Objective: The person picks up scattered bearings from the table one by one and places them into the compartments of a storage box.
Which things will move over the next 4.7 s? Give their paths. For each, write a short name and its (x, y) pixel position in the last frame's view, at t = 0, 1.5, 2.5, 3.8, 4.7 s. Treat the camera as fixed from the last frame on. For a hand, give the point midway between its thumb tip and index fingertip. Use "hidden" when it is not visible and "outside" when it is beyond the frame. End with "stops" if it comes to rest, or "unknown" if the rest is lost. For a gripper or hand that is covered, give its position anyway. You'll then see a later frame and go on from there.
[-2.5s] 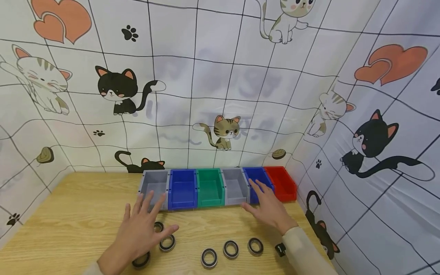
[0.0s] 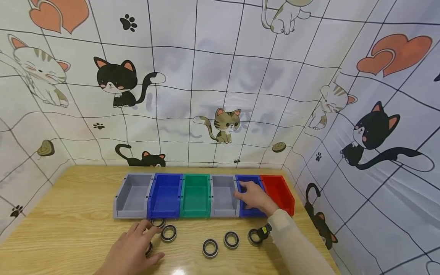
black and silver ring bearing: (145, 247) (143, 240) (134, 203) hidden (134, 202)
left hand: (167, 247) (156, 243) (142, 203) unknown

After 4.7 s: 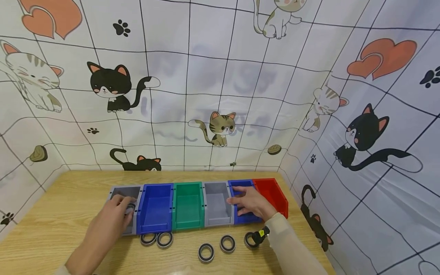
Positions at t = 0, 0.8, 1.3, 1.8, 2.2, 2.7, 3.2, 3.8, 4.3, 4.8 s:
left hand: (136, 208) (158, 244) (154, 246) (155, 248) (156, 249) (159, 245) (158, 245) (158, 244) (159, 238) (160, 233)

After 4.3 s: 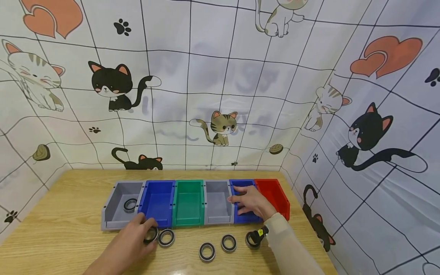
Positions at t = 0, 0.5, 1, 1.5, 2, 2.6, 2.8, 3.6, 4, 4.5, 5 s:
black and silver ring bearing: (150, 235) (152, 229) (153, 221) (157, 212) (158, 205) stops
left hand: (160, 237) (161, 232) (162, 224) (164, 214) (166, 207) (168, 205) (169, 205) (170, 203) (169, 208) (172, 224) (175, 236)

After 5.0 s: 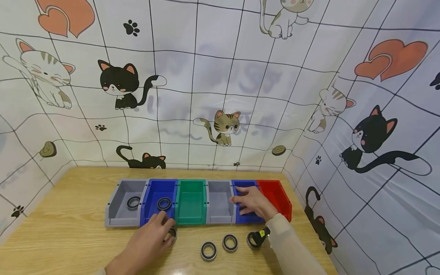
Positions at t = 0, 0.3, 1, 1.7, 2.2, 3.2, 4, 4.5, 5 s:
black and silver ring bearing: (170, 235) (170, 235) (172, 238) (173, 239) (173, 239) (183, 225) (191, 210) (193, 203) (195, 200)
left hand: (177, 234) (179, 237) (180, 240) (182, 242) (183, 242) (191, 229) (198, 212) (199, 206) (201, 202)

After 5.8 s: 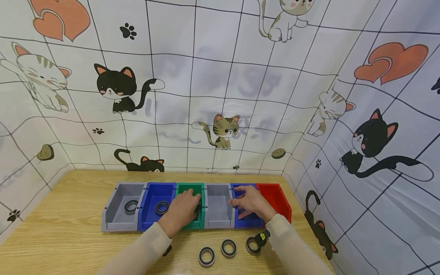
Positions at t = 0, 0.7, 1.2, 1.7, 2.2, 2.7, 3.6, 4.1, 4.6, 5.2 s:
black and silver ring bearing: (207, 257) (207, 257) (207, 257) (207, 257) (207, 257) (207, 256) (207, 255) (209, 244) (214, 234) (216, 221)
left hand: (199, 204) (185, 193) (178, 195) stops
right hand: (234, 197) (234, 197) (234, 195) (216, 219) (201, 264) (203, 268) (204, 267) (206, 254) (212, 241) (215, 227)

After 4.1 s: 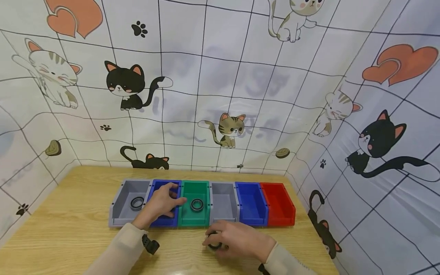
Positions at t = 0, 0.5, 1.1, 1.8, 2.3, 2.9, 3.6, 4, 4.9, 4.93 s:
black and silver ring bearing: (214, 241) (219, 231) (222, 219) (224, 206) (223, 203) stops
right hand: (212, 251) (217, 238) (220, 224) (222, 211) (221, 207) (220, 207) (222, 209) (226, 227) (229, 256) (229, 257)

